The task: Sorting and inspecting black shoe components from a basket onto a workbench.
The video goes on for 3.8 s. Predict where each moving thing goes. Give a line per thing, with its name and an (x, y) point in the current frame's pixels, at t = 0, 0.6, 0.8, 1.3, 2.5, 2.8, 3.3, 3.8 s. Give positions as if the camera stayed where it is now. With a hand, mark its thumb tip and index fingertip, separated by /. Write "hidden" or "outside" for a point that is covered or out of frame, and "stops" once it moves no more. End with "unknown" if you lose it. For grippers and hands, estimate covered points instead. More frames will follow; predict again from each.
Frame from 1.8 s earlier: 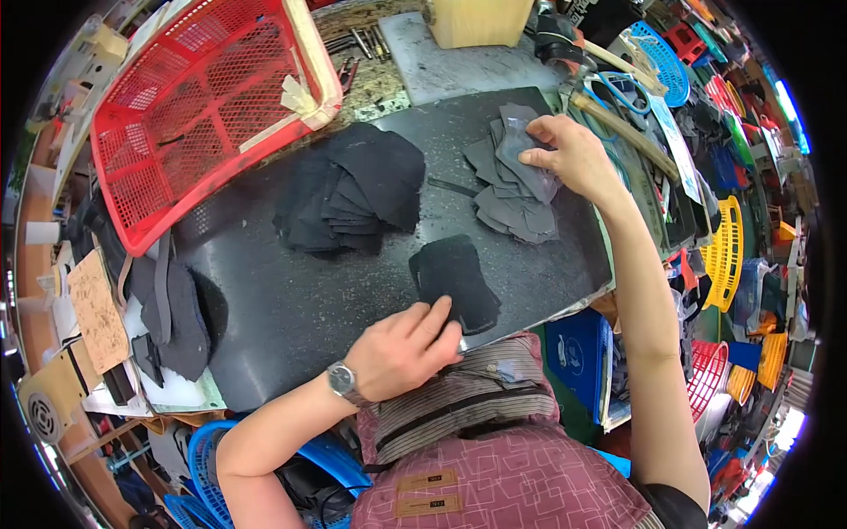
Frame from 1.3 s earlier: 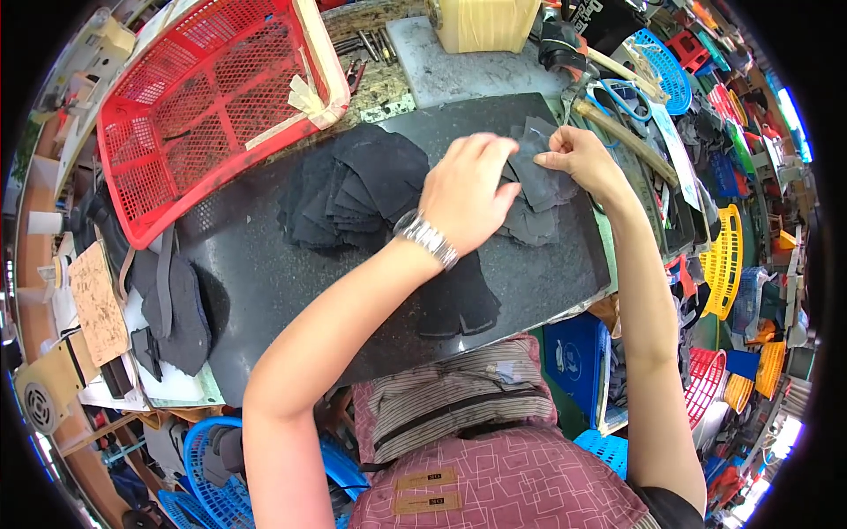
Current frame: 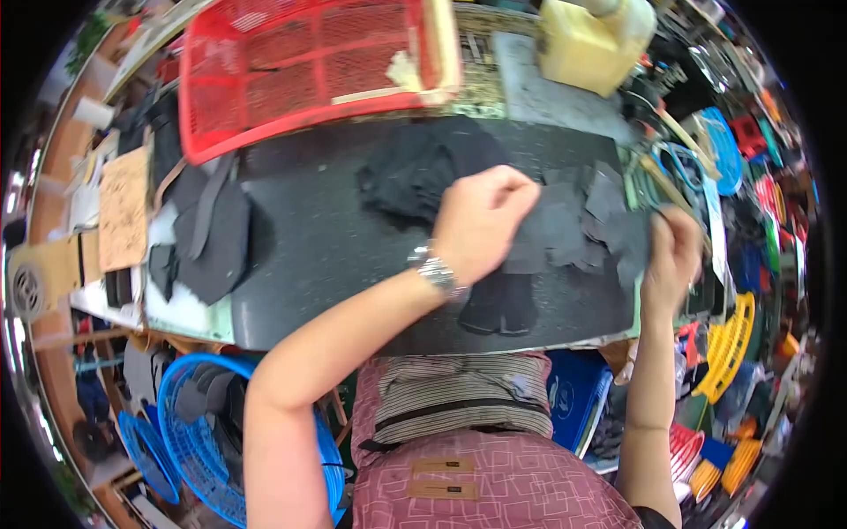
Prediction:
grey notched piece: (543, 231) (504, 292) (502, 292) (504, 290) hidden hidden hidden hidden
grey notched piece: (629, 241) (604, 239) (604, 239) (604, 239) (527, 310) (514, 298) (510, 295) hidden
black fabric piece: (463, 148) (463, 148) (463, 148) (482, 169) (520, 255) (520, 255) hidden hidden
black fabric piece: hidden hidden hidden hidden (476, 171) (476, 171) (481, 169) (505, 269)
left hand: (536, 196)/(533, 204) (478, 295)/(468, 238) (480, 294)/(470, 239) (464, 200)/(475, 169) (487, 310)/(485, 242) (482, 296)/(477, 234) (459, 203)/(472, 190) (487, 326)/(498, 309)
right hand: (636, 229)/(643, 213) (523, 289)/(525, 291) (520, 291)/(525, 294) (510, 247)/(518, 233) (537, 293)/(540, 283) (526, 289)/(530, 269) (513, 270)/(525, 253) (572, 167)/(572, 147)

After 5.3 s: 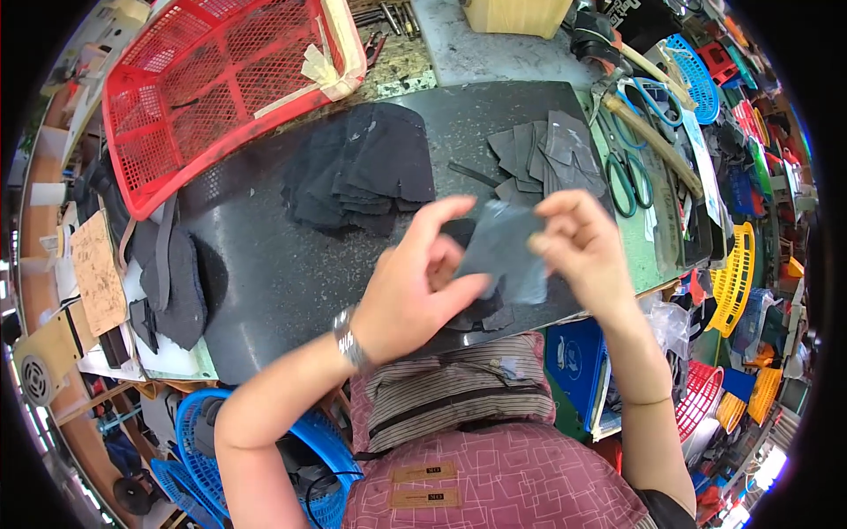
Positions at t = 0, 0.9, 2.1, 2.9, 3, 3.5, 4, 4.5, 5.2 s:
grey notched piece: (507, 251) (457, 282) hidden hidden hidden hidden hidden hidden hidden
grey notched piece: (570, 145) (570, 145) (592, 162) (577, 177) (575, 174) (577, 154) (462, 286) (441, 286) hidden
black fabric piece: (393, 153) (398, 155) (455, 284) (455, 284) (455, 284) (455, 284) (455, 284) hidden hidden
stack of black and grey pieces: (474, 284) (474, 284) (474, 284) (474, 284) (474, 284) (474, 284) (474, 284) (447, 277) (123, 295)
left hand: (478, 277)/(458, 199) (401, 194)/(405, 173) (579, 141)/(577, 128) (560, 155)/(560, 142) (563, 151)/(563, 132) (549, 145)/(553, 109) (433, 281)/(394, 224) (422, 280)/(411, 234) (153, 331)/(137, 299)
right hand: (535, 237)/(540, 208) (468, 239)/(475, 217) (603, 123)/(600, 124) (569, 133)/(569, 141) (576, 132)/(572, 140) (571, 139)/(570, 135) (489, 276)/(493, 211) (479, 280)/(469, 229) (497, 258)/(486, 250)

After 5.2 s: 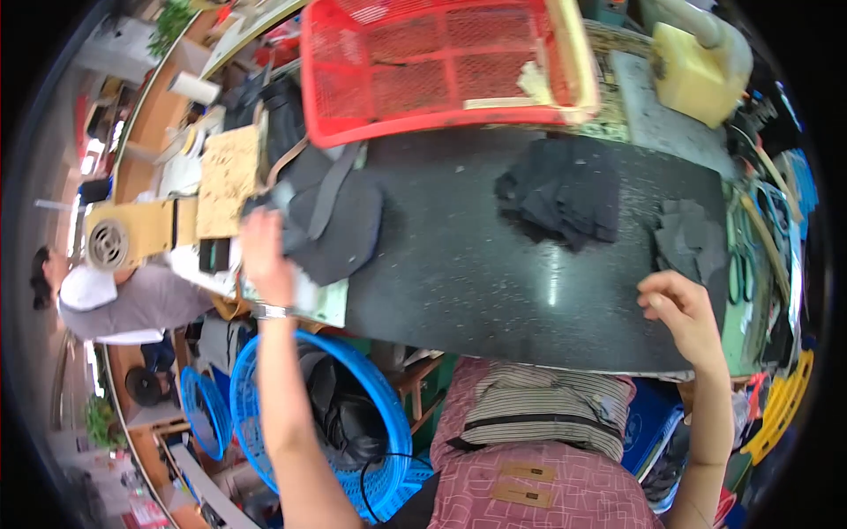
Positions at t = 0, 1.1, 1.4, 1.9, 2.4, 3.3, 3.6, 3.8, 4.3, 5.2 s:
grey notched piece: (701, 241) (704, 238) (705, 238) (706, 253) (712, 256) (588, 327) (588, 322) (587, 323) (590, 320) hidden
stack of black and grey pieces: (269, 212) (271, 237) stops
black fabric piece: (586, 185) (584, 312) (601, 298) (601, 298) (601, 298) (601, 298) (601, 298) (601, 298) (601, 298) hidden
black fabric piece: hidden (592, 189) (592, 189) (592, 189) (592, 189) (592, 189) (592, 189) (592, 189) (593, 187) (615, 280)
left hand: (282, 257)/(282, 221) (545, 373)/(555, 341) (254, 203)/(220, 200) (541, 235)/(546, 192) (707, 247)/(722, 204) (560, 323)/(556, 263) (563, 321)/(560, 255) (565, 318)/(568, 252) (575, 223)/(589, 195) (631, 281)/(649, 251)
right hand: (646, 300)/(638, 291) (663, 229)/(665, 206) (718, 245)/(732, 225) (724, 248)/(728, 230) (736, 255)/(735, 248) (602, 325)/(614, 280) (599, 327)/(613, 283) (599, 329)/(610, 293) (612, 270)/(621, 261) (720, 255)/(727, 250)

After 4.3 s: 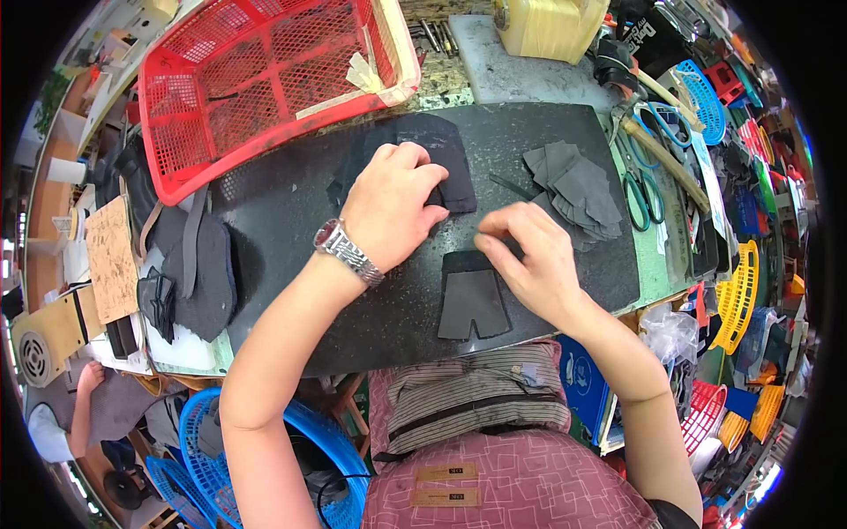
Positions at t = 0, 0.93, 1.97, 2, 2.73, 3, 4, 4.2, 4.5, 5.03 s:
grey notched piece: (589, 189) (594, 195) (509, 296) (504, 296) (486, 295) (486, 295) hidden hidden hidden hidden
grey notched piece: hidden hidden (581, 182) (581, 182) (581, 182) (581, 182) (578, 194) (576, 193) (593, 200) (482, 278)
black fabric piece: (441, 163) (492, 253) (492, 253) (492, 253) hidden hidden hidden hidden hidden hidden
black fabric piece: hidden (438, 168) (438, 168) (438, 168) (428, 163) (454, 187) (484, 294) stops
left hand: (432, 205)/(439, 171) (508, 249)/(519, 213) (485, 294)/(474, 230) (478, 298)/(467, 236) (430, 201)/(435, 184) (439, 147)/(431, 152) (574, 214)/(573, 146) (569, 220)/(567, 139) (566, 214)/(560, 166) (448, 295)/(426, 234)
right hand: (483, 243)/(490, 231) (615, 192)/(622, 185) (526, 286)/(529, 248) (521, 289)/(525, 248) (498, 262)/(500, 231) (464, 215)/(457, 190) (575, 185)/(583, 153) (580, 180)/(585, 162) (638, 190)/(642, 179) (499, 272)/(500, 220)

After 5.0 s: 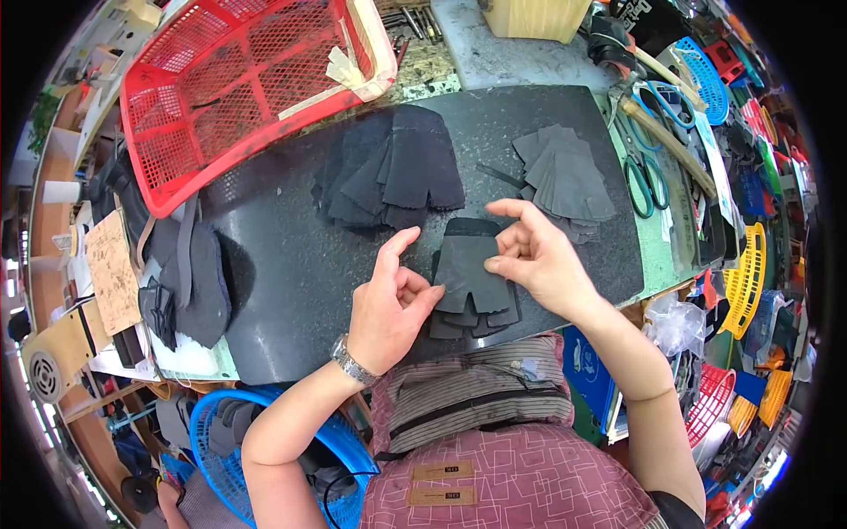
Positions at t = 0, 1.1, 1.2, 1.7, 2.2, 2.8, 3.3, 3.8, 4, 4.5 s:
grey notched piece: (578, 181) (578, 181) (577, 183) (572, 191) (583, 197) (497, 283) (469, 291) (469, 291) hidden hidden
black fabric piece: (423, 159) (459, 251) (466, 278) (467, 294) (467, 294) (467, 294) (467, 294) (467, 294) hidden hidden
black fabric piece: hidden (445, 131) (486, 135) (524, 126) (456, 115) (456, 115) (456, 115) (509, 85) (477, 234) (466, 302)
left hand: (438, 292)/(412, 231) (436, 306)/(436, 297) (449, 338)/(450, 321) (547, 175)/(545, 139) (555, 189)/(571, 127) (476, 298)/(458, 237) (443, 308)/(432, 257) (486, 102)/(479, 71) (506, 271)/(503, 236) (556, 206)/(570, 157)
right hand: (490, 266)/(489, 212) (459, 186)/(447, 164) (503, 166)/(497, 146) (569, 190)/(588, 158) (582, 176)/(592, 168) (523, 271)/(528, 241) (486, 281)/(487, 241) (587, 186)/(594, 162) (584, 194)/(595, 165) (605, 188)/(617, 184)

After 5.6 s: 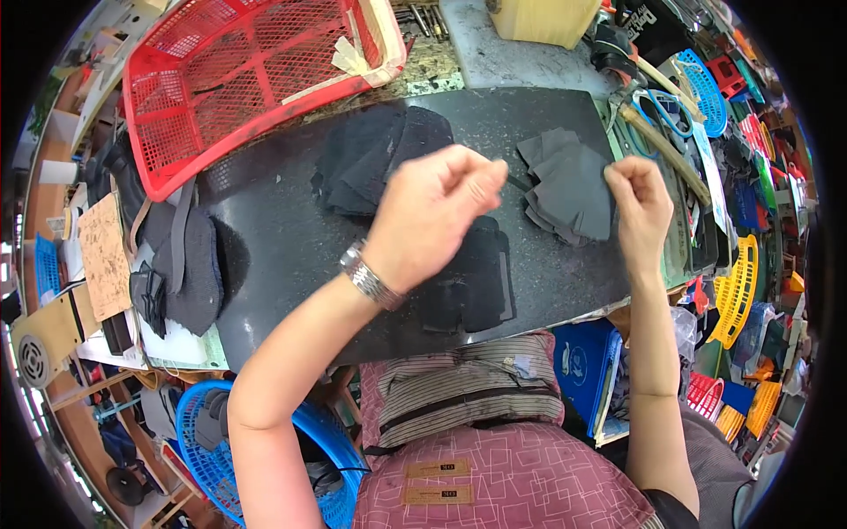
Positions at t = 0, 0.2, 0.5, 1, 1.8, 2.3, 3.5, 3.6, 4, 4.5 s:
grey notched piece: (577, 192) (537, 224) (512, 265) (485, 230) (460, 289) (458, 290) hidden hidden hidden hidden
grey notched piece: hidden hidden hidden (603, 223) (573, 200) (573, 200) (475, 280) (472, 281) (464, 281) (472, 288)
black fabric piece: (421, 139) (421, 139) (421, 139) (421, 139) (421, 139) (425, 156) (461, 230) (461, 230) (461, 230) hidden
left hand: (498, 165)/(498, 172) (529, 212)/(541, 222) (499, 207)/(509, 220) (461, 192)/(474, 204) (432, 299)/(412, 237) (423, 184)/(423, 169) (442, 299)/(414, 227) (440, 302)/(418, 232) (429, 268)/(437, 228) (394, 195)/(400, 182)
right hand: (607, 175)/(612, 170) (551, 244)/(553, 227) (553, 274)/(555, 274) (601, 206)/(606, 190) (484, 290)/(492, 246) (464, 255)/(467, 237) (490, 263)/(490, 242) (485, 259)/(487, 231) (485, 254)/(493, 224) (416, 213)/(422, 205)

